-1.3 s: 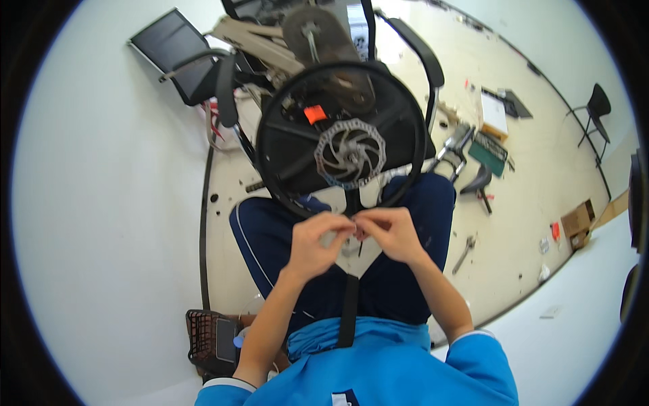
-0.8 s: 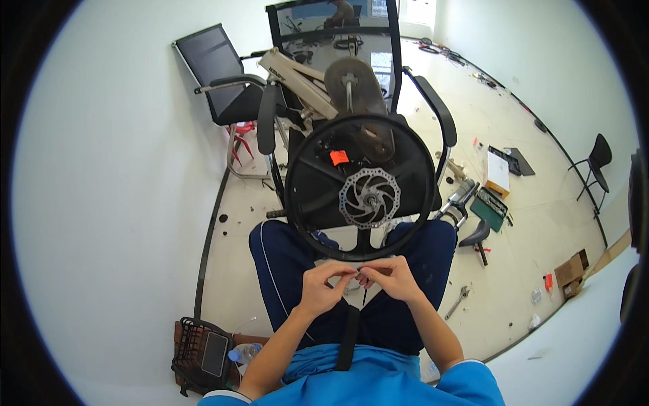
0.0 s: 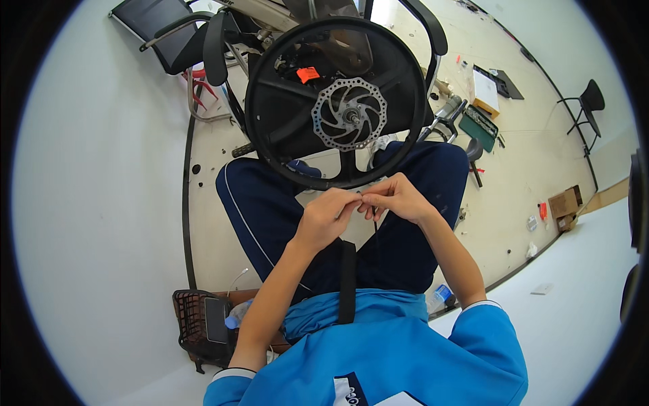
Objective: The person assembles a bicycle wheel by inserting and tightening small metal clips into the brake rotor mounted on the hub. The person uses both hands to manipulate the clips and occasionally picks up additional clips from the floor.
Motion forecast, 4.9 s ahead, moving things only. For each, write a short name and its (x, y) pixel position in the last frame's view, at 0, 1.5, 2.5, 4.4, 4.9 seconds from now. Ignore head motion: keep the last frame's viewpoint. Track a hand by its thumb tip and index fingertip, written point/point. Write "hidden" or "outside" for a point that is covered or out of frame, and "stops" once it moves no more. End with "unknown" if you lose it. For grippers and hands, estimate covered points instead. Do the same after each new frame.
black L-shaped hex key: (375, 221) (363, 119) (412, 104) (371, 123) (370, 130)
small rotor bolt: (361, 196) (361, 117) (361, 117) hidden hidden
left hand: (355, 203)/(359, 197) (359, 125)/(364, 114) (359, 124)/(363, 117) (367, 130)/(371, 123) (364, 133)/(371, 123)
right hand: (365, 198)/(358, 200) (370, 127)/(371, 125) (414, 106)/(414, 102) (375, 130)/(378, 117) (372, 130)/(375, 118)

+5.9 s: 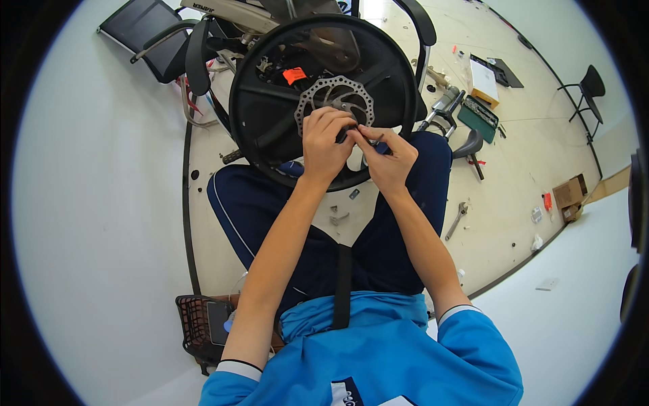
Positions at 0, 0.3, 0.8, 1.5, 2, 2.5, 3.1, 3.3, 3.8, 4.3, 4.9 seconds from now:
black L-shaped hex key: (354, 128) (369, 131) (393, 120) (359, 117) (365, 119) (361, 128) (364, 128) (357, 128) (366, 136) (363, 132) (359, 129)
left hand: (353, 131)/(352, 121) (350, 130)/(357, 121) (335, 140)/(336, 130) (349, 123)/(347, 117) (351, 123)/(350, 121) (347, 126)/(348, 122) (340, 84)/(322, 95) (336, 85)/(317, 98) (315, 63)/(311, 80) (313, 85)/(317, 78) (317, 75)/(316, 73)
right hand: (356, 136)/(363, 125) (361, 134)/(362, 123) (380, 124)/(382, 114) (371, 118)/(368, 114) (374, 121)/(389, 115) (367, 130)/(377, 135) (366, 130)/(382, 143) (359, 134)/(376, 148) (358, 134)/(376, 154) (364, 137)/(375, 161) (362, 131)/(370, 152)

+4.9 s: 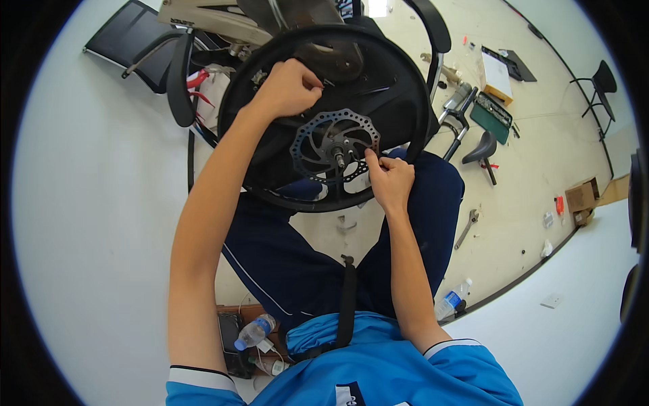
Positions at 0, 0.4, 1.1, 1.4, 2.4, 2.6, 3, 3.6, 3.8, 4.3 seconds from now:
black L-shaped hex key: (365, 148) (362, 142) (361, 143) (363, 140) (401, 145) (403, 136) (373, 141) (359, 148) (359, 146) (362, 143)
small rotor bolt: (319, 88) (309, 133) (330, 139) (334, 139) (333, 137) (332, 138) (336, 135) stops
left hand: (315, 91)/(315, 87) (309, 139)/(310, 129) (328, 141)/(326, 136) (327, 137)/(324, 133) (328, 139)/(326, 133) (328, 143)/(327, 137) (329, 143)/(334, 136) (327, 141)/(334, 131) stops
right hand: (367, 152)/(377, 173) (366, 150)/(374, 166) (366, 150)/(374, 167) (365, 148)/(372, 163) (410, 117)/(391, 127) (410, 119)/(392, 126) (386, 132)/(379, 132) (377, 146)/(370, 139) (380, 141)/(372, 138) (379, 139)/(374, 135)

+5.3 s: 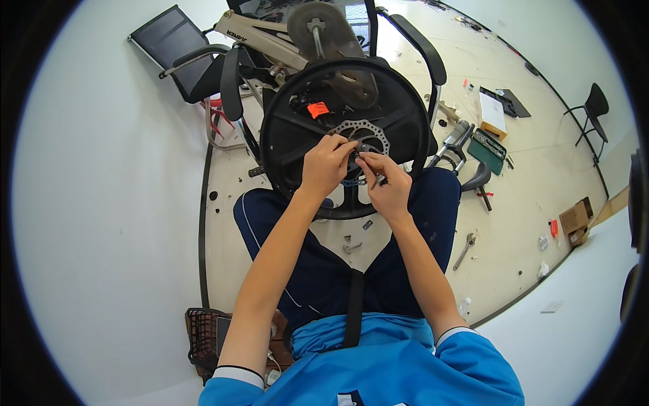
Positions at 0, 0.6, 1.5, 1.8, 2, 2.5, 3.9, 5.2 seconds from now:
black L-shaped hex key: (365, 162) (371, 172) (378, 159) (366, 157) (364, 159) (356, 156) (365, 143) (371, 134)
right hand: (363, 162)/(364, 156) (363, 156)/(364, 146) (367, 149)/(368, 142) (365, 150)/(367, 141) (364, 151)/(366, 141) (363, 151)/(363, 140) (369, 148)/(367, 143) (375, 131)/(382, 116)

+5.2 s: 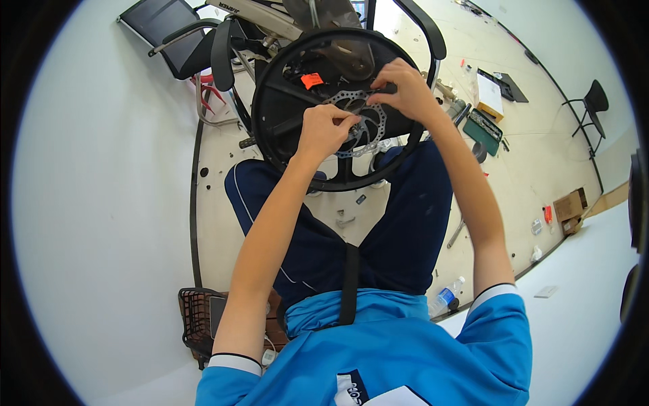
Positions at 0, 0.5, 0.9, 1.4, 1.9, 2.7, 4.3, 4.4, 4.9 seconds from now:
black L-shaped hex key: (367, 106) (371, 119) (377, 120) (404, 134) (400, 133) (398, 131) (397, 130) (395, 131) (374, 132)
small rotor bolt: hidden hidden hidden hidden hidden (333, 83) (339, 129) stops
left hand: (357, 120)/(355, 116) (352, 113)/(350, 108) (358, 117)/(358, 110) (326, 86)/(330, 82) (320, 90)/(324, 85) (327, 84)/(329, 80) (335, 134)/(337, 126) stops
right hand: (372, 102)/(379, 88) (369, 128)/(389, 134) (381, 124)/(387, 126) (397, 134)/(398, 139) (395, 135)/(396, 138) (393, 133)/(396, 141) (377, 128)/(368, 128) (372, 129)/(364, 128) (350, 132)/(348, 128)

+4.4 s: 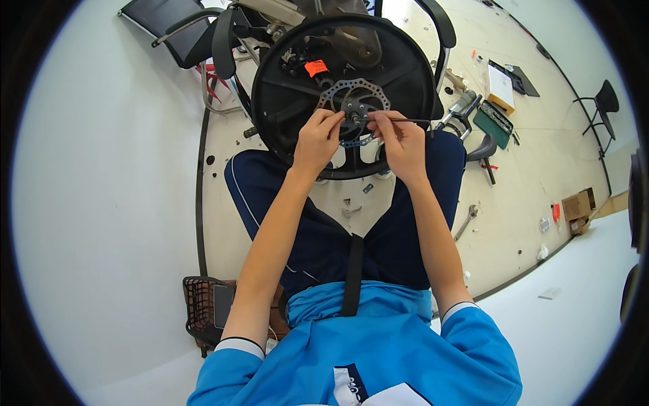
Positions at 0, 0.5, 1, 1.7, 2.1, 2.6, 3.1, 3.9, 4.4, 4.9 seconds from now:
black L-shaped hex key: (402, 120) (380, 121) (364, 124) (361, 129) (371, 117) (356, 141) (357, 133) (363, 137) (355, 143) (349, 145)
right hand: (378, 117)/(370, 117) (356, 121)/(354, 117) (348, 122)/(345, 113) (347, 123)/(348, 116) (352, 119)/(351, 113) (345, 127)/(348, 122) (345, 124)/(350, 120) (345, 124)/(352, 122) (348, 131)/(348, 126) (346, 133)/(342, 124)

